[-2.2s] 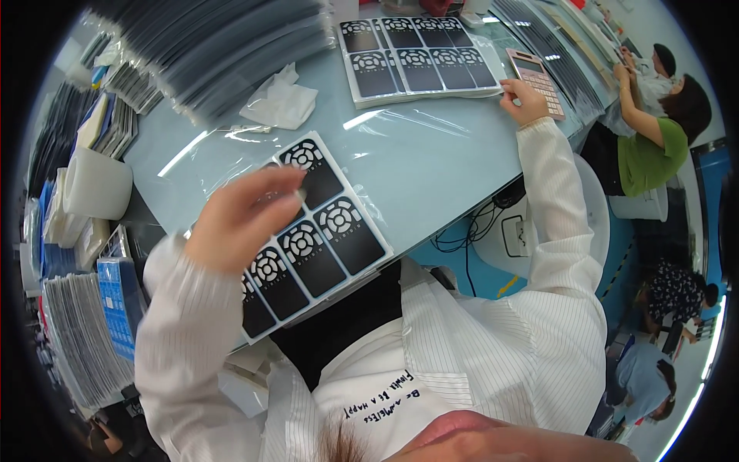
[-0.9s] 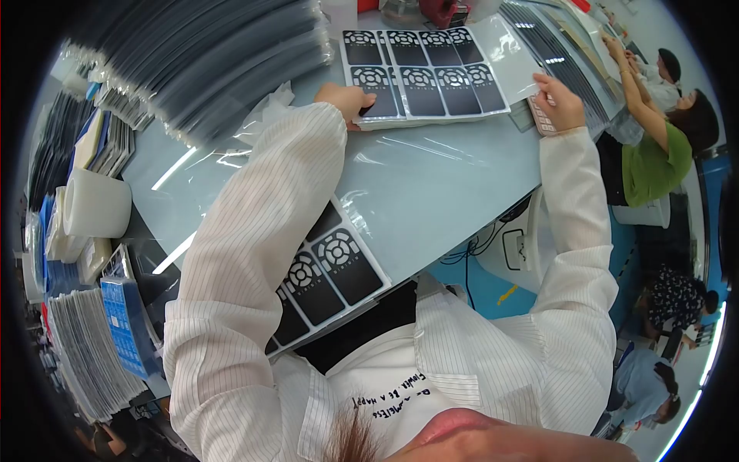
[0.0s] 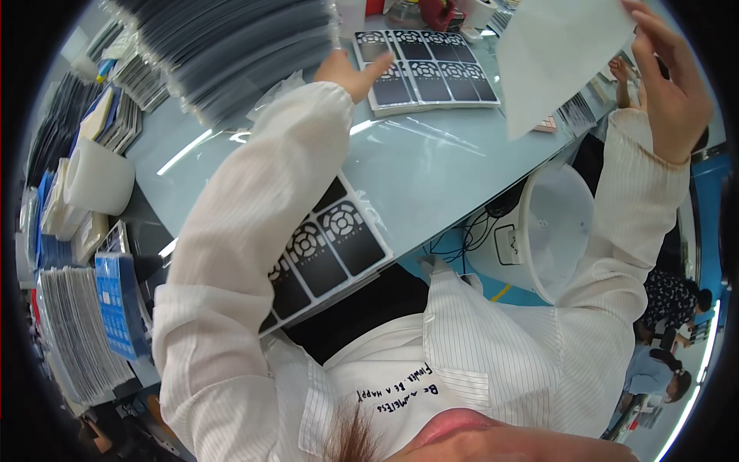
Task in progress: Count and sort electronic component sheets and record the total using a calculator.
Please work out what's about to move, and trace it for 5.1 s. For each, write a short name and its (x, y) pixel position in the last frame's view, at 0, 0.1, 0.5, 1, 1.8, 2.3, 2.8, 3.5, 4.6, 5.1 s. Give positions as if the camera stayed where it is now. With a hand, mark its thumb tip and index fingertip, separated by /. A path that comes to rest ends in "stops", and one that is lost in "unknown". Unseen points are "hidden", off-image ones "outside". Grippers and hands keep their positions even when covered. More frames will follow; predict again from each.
translucent white cover sheet: (557, 52) (536, 59) (301, 178) (281, 244) stops
clear plastic wrapping film: (372, 208) (372, 208) (372, 208) (372, 208) (372, 208) (372, 208) (372, 208) (342, 311) (308, 254) (283, 238)
left hand: (390, 66)/(346, 64) (377, 55)/(339, 69) (197, 200)/(205, 183) (227, 264)/(197, 234) (231, 264)/(207, 234) (229, 261)/(212, 235) (222, 259)/(207, 237) (228, 329)/(213, 306) (222, 280)/(226, 262) (220, 290)/(222, 274)
right hand: (644, 40)/(639, 16) (643, 38)/(634, 5) (489, 117)/(480, 97) (407, 248)/(397, 243) (415, 253)/(398, 252) (414, 249)/(398, 247) (413, 252)/(400, 248) (386, 309)/(380, 304) (425, 292)/(363, 202) (359, 273)/(305, 174)

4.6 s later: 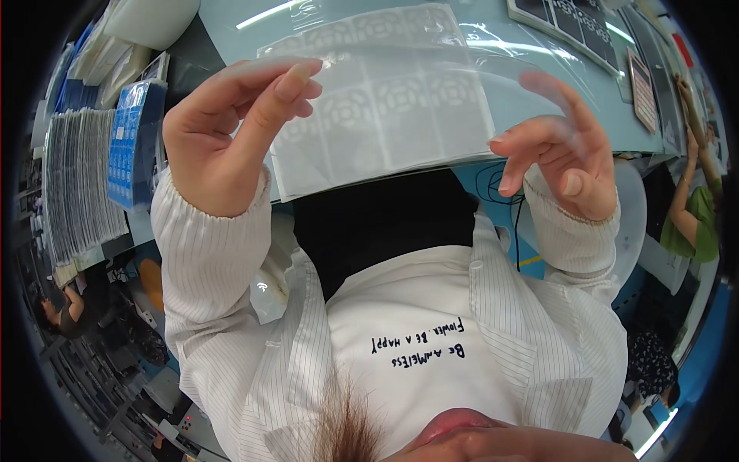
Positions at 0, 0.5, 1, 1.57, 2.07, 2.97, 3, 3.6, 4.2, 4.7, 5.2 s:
clear plastic wrapping film: (404, 115) (377, 81) (385, 215) (381, 110) (374, 24) (387, 41) (387, 42) (373, 87) (372, 100) (375, 103) (378, 111)
left hand: (295, 92)/(310, 73) (288, 104)/(302, 81) (305, 281)/(331, 235) (289, 32)/(282, 16) outside (303, 64)/(283, 51) (328, 92)/(312, 65) (373, 134)/(366, 75) (339, 115)/(310, 67) (335, 129)/(360, 115) (335, 186)/(347, 139)
right hand: (565, 198)/(516, 72) (493, 144)/(450, 17) (519, 234)/(504, 210) (469, 260)/(442, 204) outside outside outside (430, 104)/(396, 69) (441, 145)/(404, 106) (440, 147)/(402, 114) (460, 200)/(426, 123)

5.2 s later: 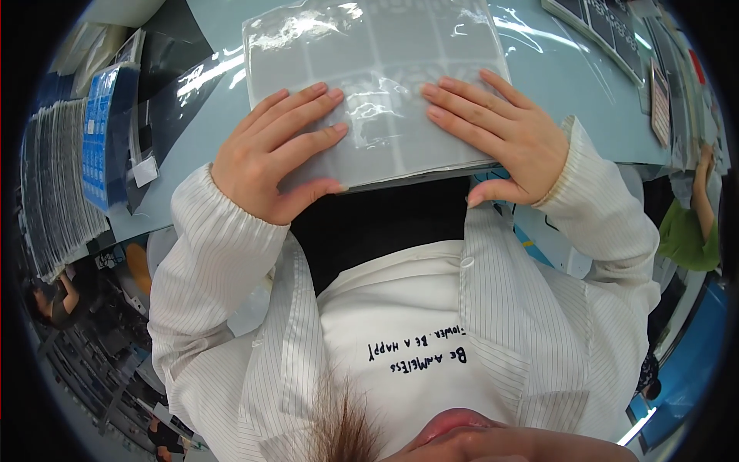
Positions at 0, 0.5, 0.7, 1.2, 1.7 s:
clear plastic wrapping film: (381, 98) (387, 96) (380, 98) (381, 102) (385, 129)
left hand: (326, 180)/(341, 128) (319, 181)/(338, 128) (319, 179)/(339, 128) (319, 178)/(340, 127) (318, 194)/(351, 122)
right hand: (467, 204)/(435, 113) (471, 172)/(452, 152) (449, 157)/(418, 162) (443, 173)/(415, 198) (471, 159)/(445, 153)

